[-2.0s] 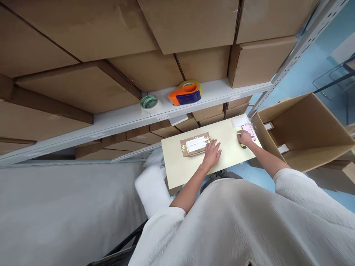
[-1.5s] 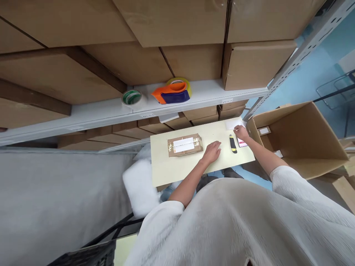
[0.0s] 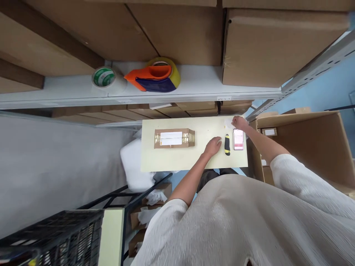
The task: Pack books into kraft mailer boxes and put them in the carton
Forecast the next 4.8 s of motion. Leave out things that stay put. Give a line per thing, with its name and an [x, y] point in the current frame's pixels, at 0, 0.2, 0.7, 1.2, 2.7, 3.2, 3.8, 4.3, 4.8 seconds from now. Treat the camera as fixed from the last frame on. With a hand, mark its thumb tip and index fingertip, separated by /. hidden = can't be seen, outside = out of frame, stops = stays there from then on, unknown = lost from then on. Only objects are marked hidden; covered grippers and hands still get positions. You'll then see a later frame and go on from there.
white shipping label: [230, 123] [232, 121] [238, 119] [237, 121] [213, 124] [191, 133] [163, 140] [167, 139] [171, 140]
left hand: [220, 141]/[222, 138] [225, 130]/[227, 130] [235, 123]/[232, 120] [229, 123]/[229, 120] [208, 124]/[203, 119] [181, 133]/[174, 127] [157, 141]/[154, 131] [162, 141]/[158, 133] [163, 144]/[160, 135]
right hand: [233, 123]/[233, 123] [237, 121]/[236, 121] [239, 122]/[239, 122] [245, 122]/[243, 122] [228, 130]/[226, 126] [203, 132]/[202, 132] [175, 140]/[178, 139] [179, 140]/[181, 135] [185, 141]/[185, 134]

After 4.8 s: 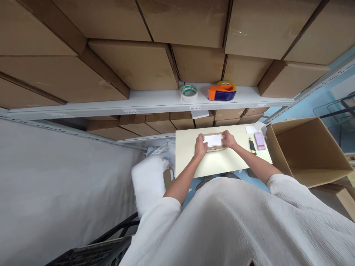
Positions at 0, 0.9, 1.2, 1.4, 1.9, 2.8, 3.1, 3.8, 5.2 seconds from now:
small taped kraft mailer box: [214, 143] [214, 143] [214, 143] [214, 143] [214, 143] [220, 146] [239, 145] [314, 153] [290, 149]
white shipping label: [214, 140] [214, 140] [213, 140] [213, 140] [213, 140] [220, 145] [240, 144] [314, 153] [290, 149]
left hand: [207, 143]/[205, 136] [207, 145]/[208, 140] [210, 151]/[212, 140] [212, 153]/[211, 139] [209, 152]/[207, 138] [212, 154]/[213, 135] [230, 152]/[234, 133] [300, 154]/[311, 137] [284, 145]/[286, 145]
right hand: [224, 140]/[222, 135] [223, 140]/[220, 135] [217, 150]/[213, 139] [216, 153]/[213, 138] [219, 151]/[219, 137] [229, 156]/[228, 138] [246, 156]/[250, 137] [305, 167]/[330, 156] [290, 158]/[293, 155]

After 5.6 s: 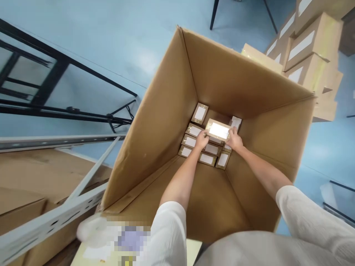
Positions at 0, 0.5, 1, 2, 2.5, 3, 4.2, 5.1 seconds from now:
small taped kraft mailer box: [219, 131] [216, 124] [210, 126] [211, 125] [211, 125] [211, 125] hidden hidden
white shipping label: [219, 131] [216, 124] [210, 126] [211, 125] [211, 125] [211, 125] hidden hidden
left hand: [207, 137]/[208, 132] [205, 141]/[206, 137] [205, 143]/[207, 139] [206, 142]/[208, 139] [209, 141]/[209, 137] unknown
right hand: [227, 142]/[228, 133] [220, 133]/[223, 126] [213, 135]/[216, 124] [212, 141]/[214, 136] [224, 140]/[224, 137] [238, 156]/[236, 148] outside outside

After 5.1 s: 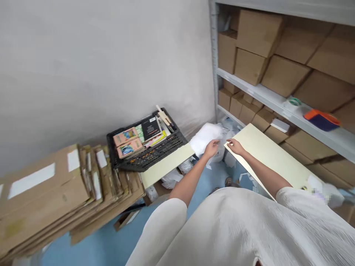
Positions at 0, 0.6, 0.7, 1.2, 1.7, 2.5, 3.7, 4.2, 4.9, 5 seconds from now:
small peach book with a colorful cover picture: [130, 149] [130, 149] [130, 149] [130, 149] [125, 142] [117, 140] [220, 127] [248, 146] [251, 146] [251, 146]
left hand: [217, 146]/[219, 142] [171, 146]/[172, 141] [161, 147]/[162, 141] [127, 150]/[125, 143] [128, 147]/[126, 142] [113, 148]/[112, 140] [215, 126]/[217, 125] [244, 140]/[247, 141] [244, 145]/[249, 145] [243, 146]/[248, 146]
right hand: [227, 144]/[225, 141] [184, 140]/[180, 138] [175, 140]/[171, 139] [138, 144]/[133, 144] [135, 143]/[130, 139] [125, 139]/[126, 140] [224, 128]/[223, 127] [253, 148]/[251, 147] [253, 152]/[251, 150] [253, 153]/[251, 150]

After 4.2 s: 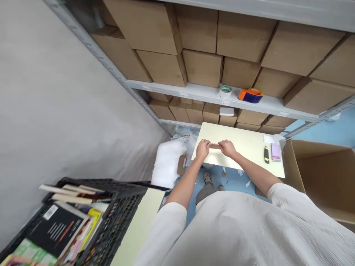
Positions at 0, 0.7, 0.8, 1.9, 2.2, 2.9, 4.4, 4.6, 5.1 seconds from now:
small peach book with a colorful cover picture: [215, 146] [217, 142] [217, 142] [214, 141] [214, 141] [210, 139] [214, 137] [212, 136] [207, 137]
left hand: [208, 144]/[212, 143] [211, 145]/[215, 142] [211, 146]/[215, 144] [211, 153]/[213, 147] [212, 151]/[213, 147] [205, 143]/[207, 142] [215, 141]/[215, 138] [208, 139]/[210, 136] [202, 143]/[205, 140]
right hand: [220, 146]/[218, 145] [222, 147]/[219, 146] [222, 147]/[219, 146] [216, 147]/[217, 144] [215, 146]/[216, 146] [217, 145]/[215, 145] [217, 141]/[216, 140] [212, 142]/[210, 140] [210, 147]/[208, 145]

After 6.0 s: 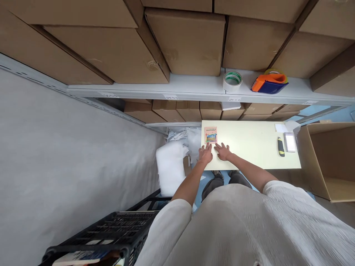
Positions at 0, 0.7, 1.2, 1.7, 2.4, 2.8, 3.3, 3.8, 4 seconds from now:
orange and blue tape dispenser: [270, 83] [270, 83] [270, 83] [270, 83] [267, 84] [269, 85] [281, 119] [273, 144] [273, 145]
left hand: [212, 154]/[212, 145] [211, 149]/[210, 138] [209, 153]/[210, 141] [222, 155]/[222, 144] [245, 154]/[244, 145] [247, 153]/[246, 145] [249, 152]/[251, 146] [243, 157]/[245, 152] [244, 157]/[245, 152]
right hand: [219, 155]/[213, 148] [216, 150]/[211, 143] [223, 154]/[220, 144] [246, 153]/[243, 147] [273, 90]/[270, 79] [274, 93]/[270, 85] [280, 131]/[277, 124] [270, 148]/[270, 145] [269, 147]/[269, 145]

